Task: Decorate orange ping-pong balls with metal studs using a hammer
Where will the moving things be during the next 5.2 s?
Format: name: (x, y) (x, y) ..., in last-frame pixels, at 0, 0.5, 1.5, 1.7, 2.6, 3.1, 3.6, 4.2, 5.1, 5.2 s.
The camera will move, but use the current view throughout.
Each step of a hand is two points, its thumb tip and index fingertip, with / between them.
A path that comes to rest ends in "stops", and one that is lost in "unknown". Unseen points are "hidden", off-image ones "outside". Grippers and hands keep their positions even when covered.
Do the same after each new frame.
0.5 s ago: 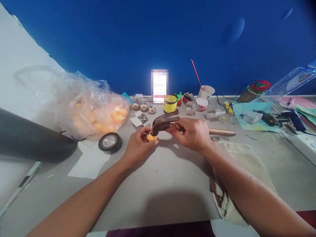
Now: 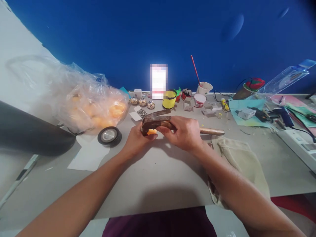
claw hammer with wooden handle: (169, 123) (176, 103) (147, 68) (173, 91) (173, 111) (173, 117) (173, 114) (186, 118) (184, 122) (184, 122)
partly studded orange ping-pong ball: (152, 132) (152, 131) (152, 131) (151, 132) (150, 129) (149, 129) (148, 128) (135, 119) stops
left hand: (157, 135)/(154, 129) (158, 136)/(154, 128) (158, 136)/(155, 129) (158, 136)/(154, 128) (155, 133)/(151, 126) (155, 133)/(150, 126) (155, 133)/(151, 126) (142, 119)/(136, 117) stops
right hand: (158, 127)/(170, 129) (165, 108)/(177, 111) (134, 85)/(155, 106) (161, 99)/(174, 110) (165, 115)/(173, 120) (164, 119)/(176, 122) (165, 118)/(175, 122) (170, 121)/(175, 118) (169, 118)/(170, 119) (166, 118)/(168, 120)

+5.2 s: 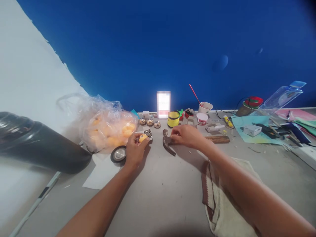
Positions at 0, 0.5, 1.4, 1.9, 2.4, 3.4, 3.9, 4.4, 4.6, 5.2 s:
partly studded orange ping-pong ball: (143, 139) (160, 152) (158, 150) (158, 146) (160, 148) (162, 149) stops
small metal stud: hidden hidden hidden (166, 142) (168, 144) (166, 149) stops
left hand: (148, 138)/(144, 137) (163, 155)/(161, 150) (161, 153)/(159, 148) (163, 151)/(159, 143) (165, 152)/(162, 144) (166, 153)/(164, 144) (165, 153)/(164, 148) stops
right hand: (172, 136)/(173, 138) (150, 132)/(149, 132) (146, 131)/(144, 131) (166, 142)/(167, 144) (170, 145)/(170, 145) (165, 150)/(166, 150) stops

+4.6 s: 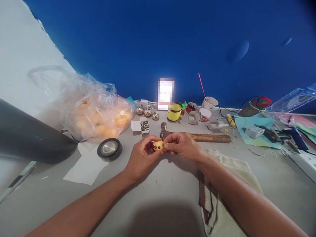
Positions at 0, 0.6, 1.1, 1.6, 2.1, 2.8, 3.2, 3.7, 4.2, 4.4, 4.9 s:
claw hammer with wooden handle: (191, 137) (191, 137) (191, 137) (191, 137) (191, 138) (182, 136) (182, 136) (184, 134) (182, 140) (184, 138) (191, 139)
left hand: (164, 150)/(161, 144) (164, 151)/(161, 144) (165, 150)/(163, 142) (162, 145)/(159, 137) (161, 147)/(158, 136) (160, 149)/(157, 140) (161, 149)/(158, 141) stops
right hand: (163, 148)/(163, 148) (164, 148)/(165, 148) (167, 135)/(172, 143) (172, 140)/(173, 134) (171, 138)/(173, 136) (167, 140)/(169, 134) (167, 140)/(169, 136) (168, 139)/(167, 136) (169, 141)/(165, 139) (169, 140)/(163, 138) (175, 136)/(175, 134)

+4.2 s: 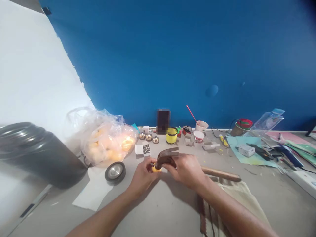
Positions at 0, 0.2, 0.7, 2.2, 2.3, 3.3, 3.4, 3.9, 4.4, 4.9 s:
claw hammer with wooden handle: (178, 161) (179, 158) (189, 160) (192, 163) stops
partly studded orange ping-pong ball: (157, 168) (156, 166) (156, 167) hidden hidden (152, 168) (152, 167) (158, 161) (160, 163) (161, 165)
small metal stud: hidden hidden hidden hidden hidden (161, 164) (161, 164) (166, 156) (165, 160) (164, 163)
left hand: (161, 172)/(160, 166) (161, 171)/(159, 165) (161, 172)/(159, 165) (146, 146)/(147, 150) (146, 145)/(147, 148) (161, 166)/(160, 170) (161, 167)/(160, 170) (164, 167)/(161, 160) (165, 167)/(162, 160) (165, 170)/(163, 162)
right hand: (167, 162)/(164, 160) (167, 161)/(163, 159) (174, 158)/(174, 155) (170, 163)/(171, 159) (170, 163)/(171, 159) (165, 165)/(162, 168) (165, 165)/(163, 167) (165, 158)/(166, 160) (165, 161)/(166, 163) (164, 164)/(165, 165)

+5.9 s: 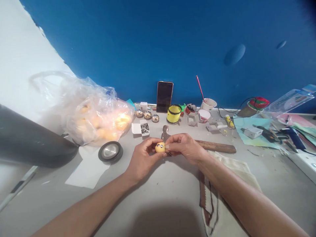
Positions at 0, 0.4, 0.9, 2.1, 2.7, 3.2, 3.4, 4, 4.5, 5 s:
claw hammer with wooden handle: (194, 144) (194, 144) (194, 144) (184, 135) (186, 136) (182, 140) (186, 132) (188, 132) (193, 139) (192, 143)
left hand: (166, 153)/(164, 146) (167, 154)/(163, 146) (165, 148)/(163, 140) (160, 150)/(162, 144) (162, 151)/(161, 148) (163, 152)/(163, 148) (164, 152)/(163, 148) (164, 152)/(162, 146) (161, 150)/(160, 143) (160, 153)/(160, 147)
right hand: (165, 149)/(166, 149) (165, 149)/(167, 148) (166, 142)/(171, 144) (172, 139)/(175, 138) (173, 139)/(177, 139) (171, 141)/(175, 140) (173, 137)/(177, 139) (174, 136)/(178, 136) (177, 141)/(174, 136) (175, 140)/(173, 137)

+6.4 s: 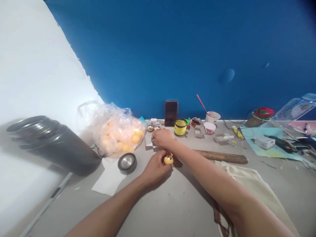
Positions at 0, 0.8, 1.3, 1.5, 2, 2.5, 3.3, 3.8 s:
partly studded orange ping-pong ball: (168, 159) (168, 160) (166, 152) (168, 153) (169, 155) stops
small metal stud: hidden (152, 138) (175, 141) (175, 149) (173, 154) stops
left hand: (170, 166)/(172, 159) (170, 166)/(172, 159) (171, 157)/(170, 148) (173, 158)/(170, 148) (175, 158)/(171, 151) (175, 158)/(171, 153) stops
right hand: (156, 138)/(155, 138) (153, 138)/(156, 139) (174, 138)/(178, 144) (176, 151)/(176, 151) (173, 155)/(174, 156) stops

